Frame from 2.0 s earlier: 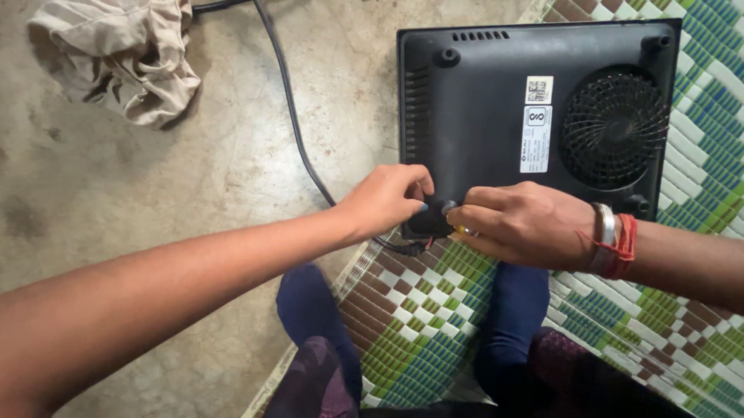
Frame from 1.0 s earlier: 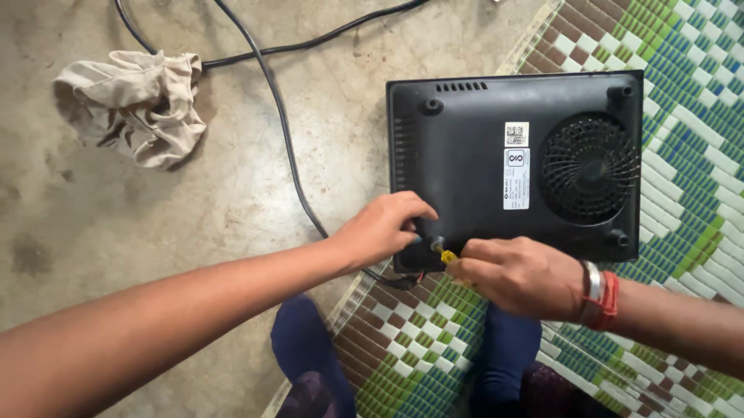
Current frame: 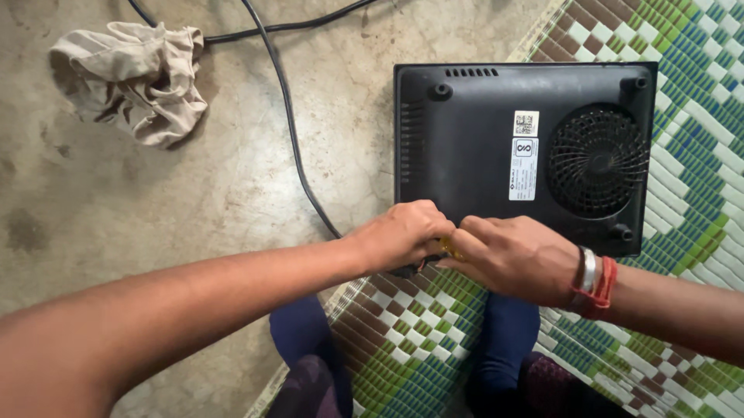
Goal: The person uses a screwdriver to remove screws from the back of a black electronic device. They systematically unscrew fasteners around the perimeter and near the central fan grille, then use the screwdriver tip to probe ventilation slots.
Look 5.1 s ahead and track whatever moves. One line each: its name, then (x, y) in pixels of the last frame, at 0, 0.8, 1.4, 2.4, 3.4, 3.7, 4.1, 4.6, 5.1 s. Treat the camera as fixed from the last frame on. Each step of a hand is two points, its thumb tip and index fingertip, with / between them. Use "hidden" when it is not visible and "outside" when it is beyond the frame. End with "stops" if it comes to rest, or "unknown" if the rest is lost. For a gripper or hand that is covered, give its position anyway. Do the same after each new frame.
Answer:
left hand: (443, 250)/(446, 241) (437, 254)/(444, 246) stops
right hand: (448, 273)/(458, 246) (430, 251)/(441, 277) (418, 305)/(471, 284) (439, 280)/(435, 248) (431, 278)/(447, 257) (453, 274)/(453, 261) (457, 284)/(453, 267) (459, 276)/(457, 263) (446, 282)/(445, 254)

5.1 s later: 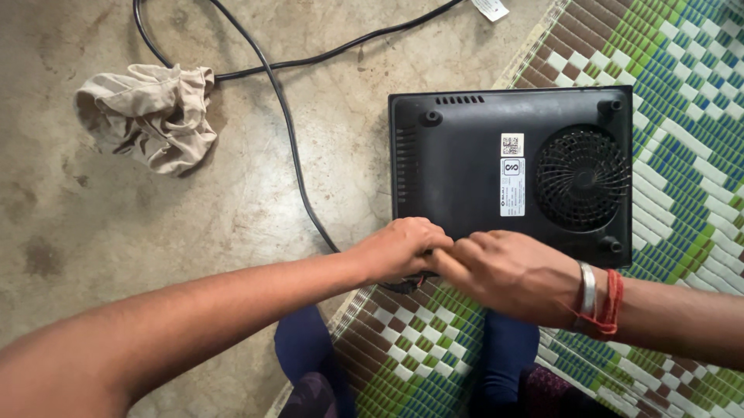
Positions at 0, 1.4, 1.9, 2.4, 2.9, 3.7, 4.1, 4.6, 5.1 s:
right hand: (458, 291)/(454, 264) (458, 283)/(464, 263) (472, 283)/(448, 263) (468, 284)/(463, 267) (455, 286)/(449, 253) (458, 285)/(455, 254) (475, 288)/(461, 275) stops

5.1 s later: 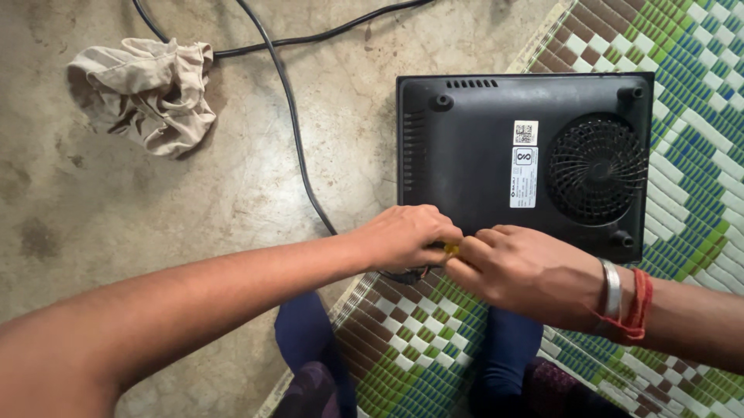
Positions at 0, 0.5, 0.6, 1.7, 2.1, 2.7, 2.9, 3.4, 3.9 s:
right hand: (482, 282)/(471, 269) (476, 278)/(472, 263) (481, 282)/(466, 265) (466, 288)/(469, 273) (458, 289)/(449, 260) (456, 292)/(440, 252) (464, 285)/(470, 272) (453, 286)/(461, 258) (480, 286)/(462, 268)

